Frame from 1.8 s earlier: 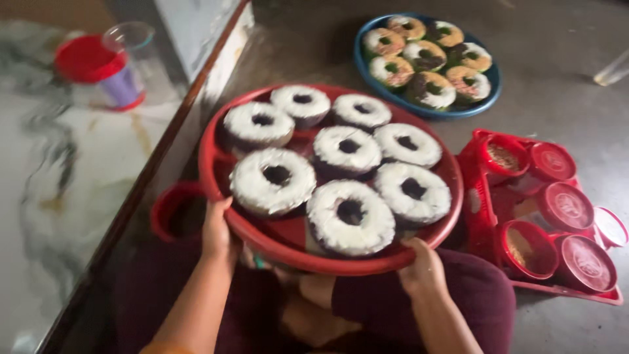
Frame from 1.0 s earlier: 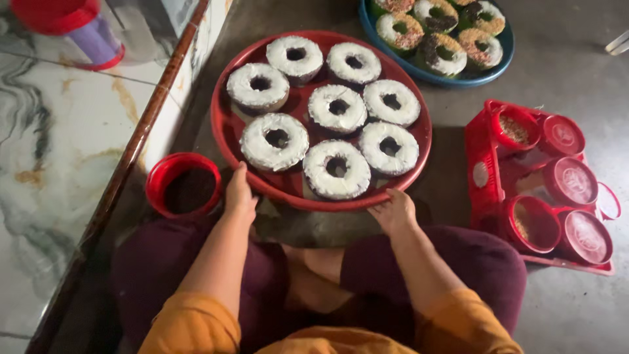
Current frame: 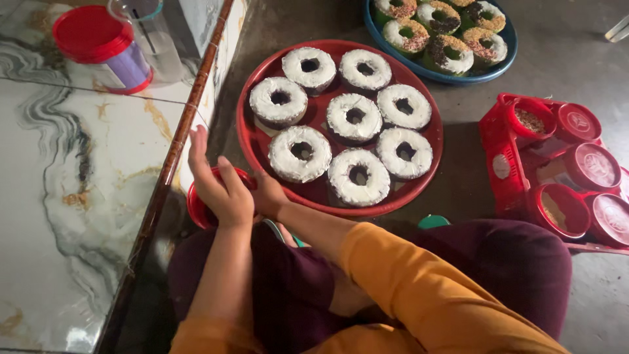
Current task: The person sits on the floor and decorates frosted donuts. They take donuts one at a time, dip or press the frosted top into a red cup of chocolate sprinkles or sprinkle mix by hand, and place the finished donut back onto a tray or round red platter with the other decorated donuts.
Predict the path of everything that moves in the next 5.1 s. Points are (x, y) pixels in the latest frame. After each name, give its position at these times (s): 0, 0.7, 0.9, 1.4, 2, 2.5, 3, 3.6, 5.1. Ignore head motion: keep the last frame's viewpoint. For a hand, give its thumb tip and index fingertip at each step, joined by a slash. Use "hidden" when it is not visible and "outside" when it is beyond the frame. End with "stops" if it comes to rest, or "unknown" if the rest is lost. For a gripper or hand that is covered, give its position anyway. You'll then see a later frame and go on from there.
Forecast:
red cup of chocolate sprinkles: (220, 199) (560, 135) (558, 163) (526, 177) (529, 178) (540, 165) stops
blue tray of decorated green donuts: (440, 29) (440, 29) (440, 29) (440, 29) (440, 29) (440, 29) (438, 29) (461, 30) (527, 52)
left hand: (221, 157)/(202, 130) (353, 181)/(347, 135) (356, 196)/(348, 151) (282, 195)/(270, 157) (243, 196)/(227, 161) (266, 205)/(259, 172) (271, 247)/(268, 218) (261, 256)/(267, 236) (244, 265)/(250, 241)
right hand: (238, 188)/(249, 177) (562, 158)/(567, 148) (568, 177)/(572, 174) (531, 199)/(538, 200) (530, 171)/(533, 172) (443, 142)/(443, 138) (404, 99)/(404, 90) (461, 108)/(435, 91) (548, 141)/(527, 119)

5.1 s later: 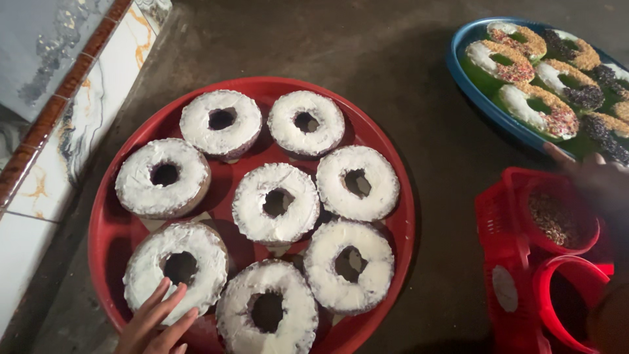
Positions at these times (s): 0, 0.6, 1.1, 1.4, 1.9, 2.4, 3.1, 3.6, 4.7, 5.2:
blue tray of decorated green donuts: (555, 93) (566, 79) (613, 125) outside outside outside outside outside hidden hidden
red cup of rainbow sprinkles: (558, 216) (558, 216) (558, 216) (558, 216) (558, 216) (543, 197) (581, 148) (233, 245) outside outside
left hand: (187, 337)/(192, 310) (172, 351)/(188, 334) (135, 342)/(144, 308) (129, 326)/(116, 277) (155, 310)/(134, 251) (187, 298)/(154, 241) (179, 264)/(147, 220) (179, 233)/(138, 201) (200, 197)/(184, 163) (216, 188)/(188, 155)
right hand: (576, 177)/(549, 148) (571, 185)/(557, 162) (582, 199)/(574, 182) (586, 208)/(580, 194) outside (507, 176)/(550, 182) (599, 134)/(603, 146) (348, 141)/(346, 123) (240, 190)/(243, 183) (259, 195)/(256, 192)

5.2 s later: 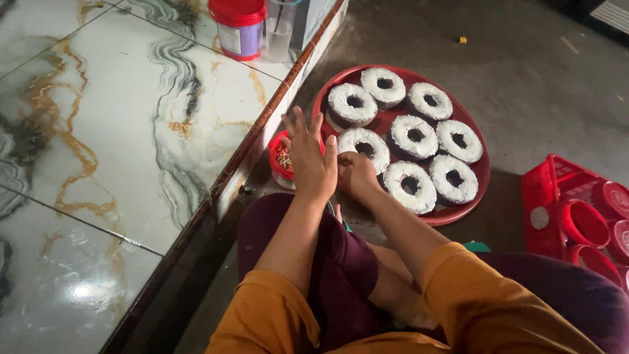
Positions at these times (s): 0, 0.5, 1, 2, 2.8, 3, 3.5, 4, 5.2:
left hand: (334, 138)/(319, 112) (338, 143)/(321, 115) (346, 115)/(328, 85) (297, 119)/(282, 98) (327, 145)/(293, 112) (321, 147)/(291, 119) (326, 151)/(298, 125) (336, 151)/(308, 125) (325, 147)/(298, 127)
right hand: (335, 165)/(331, 163) (334, 157)/(334, 160) (277, 163)/(275, 148) (266, 186)/(265, 183) (370, 152)/(371, 170) (401, 164)/(400, 181) (373, 162)/(369, 179) (371, 150)/(366, 168) (389, 156)/(380, 172)

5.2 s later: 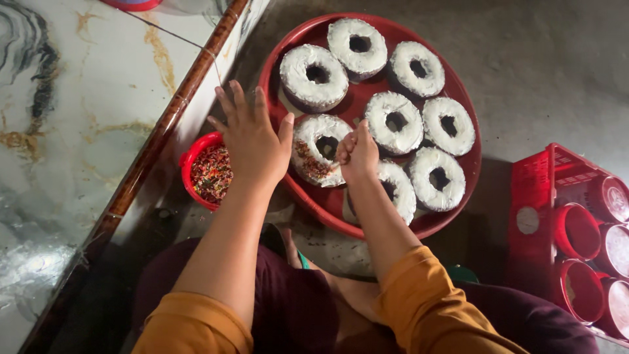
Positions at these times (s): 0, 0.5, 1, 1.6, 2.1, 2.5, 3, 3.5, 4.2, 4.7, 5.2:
left hand: (291, 117)/(257, 89) (290, 116)/(256, 89) (294, 112)/(258, 86) (306, 117)/(256, 55) (294, 111)/(254, 63) (286, 113)/(251, 66) (257, 106)/(216, 55) (270, 122)/(240, 85) (259, 117)/(232, 86) (230, 110)/(199, 80) (220, 116)/(189, 95)
right hand: (367, 121)/(357, 140) (378, 115)/(370, 134) (343, 116)/(341, 138) (237, 136)/(240, 154) (219, 148)/(226, 162) (222, 154)/(227, 168) (255, 124)/(244, 136) (398, 148)/(386, 164) (386, 161)/(374, 179) (409, 170)/(396, 185) (411, 168)/(398, 189)

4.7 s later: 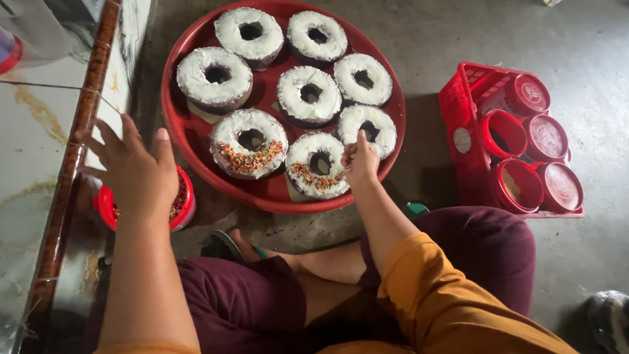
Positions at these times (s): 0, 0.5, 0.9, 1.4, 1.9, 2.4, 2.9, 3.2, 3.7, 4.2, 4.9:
left hand: (163, 135)/(121, 117) (157, 145)/(119, 134) (164, 135)/(129, 123) (131, 122)/(94, 82) (151, 120)/(113, 80) (151, 129)/(98, 91) (235, 159)/(195, 117) (207, 166)/(169, 130) (200, 168)/(163, 131) (200, 168)/(162, 134) (209, 152)/(171, 119)
right hand: (363, 130)/(357, 149) (364, 128)/(359, 152) (335, 121)/(330, 141) (155, 169)/(157, 168) (145, 187)/(135, 177) (143, 157)/(134, 167) (352, 99)/(349, 119) (377, 110)/(369, 126) (399, 123)/(388, 141) (423, 112)/(408, 128) (409, 113)/(399, 136)

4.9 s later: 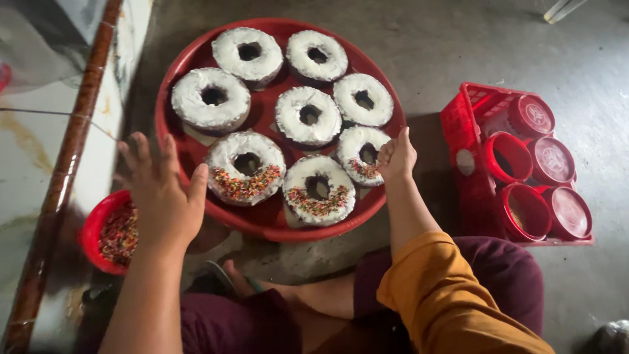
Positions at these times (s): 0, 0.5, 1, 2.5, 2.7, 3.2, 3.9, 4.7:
left hand: (206, 169)/(168, 135) (153, 131)/(99, 100) (144, 140)/(96, 109) (187, 148)/(151, 116) (192, 137)/(156, 106) (204, 123)/(173, 98) (131, 120)/(94, 94) (142, 141)/(109, 109)
right hand: (409, 127)/(400, 150) (210, 127)/(208, 148) (139, 245)/(125, 209) (287, 92)/(307, 70) (322, 68)/(314, 72) (302, 184)/(299, 171) (249, 188)/(245, 183) (158, 180)/(149, 183)

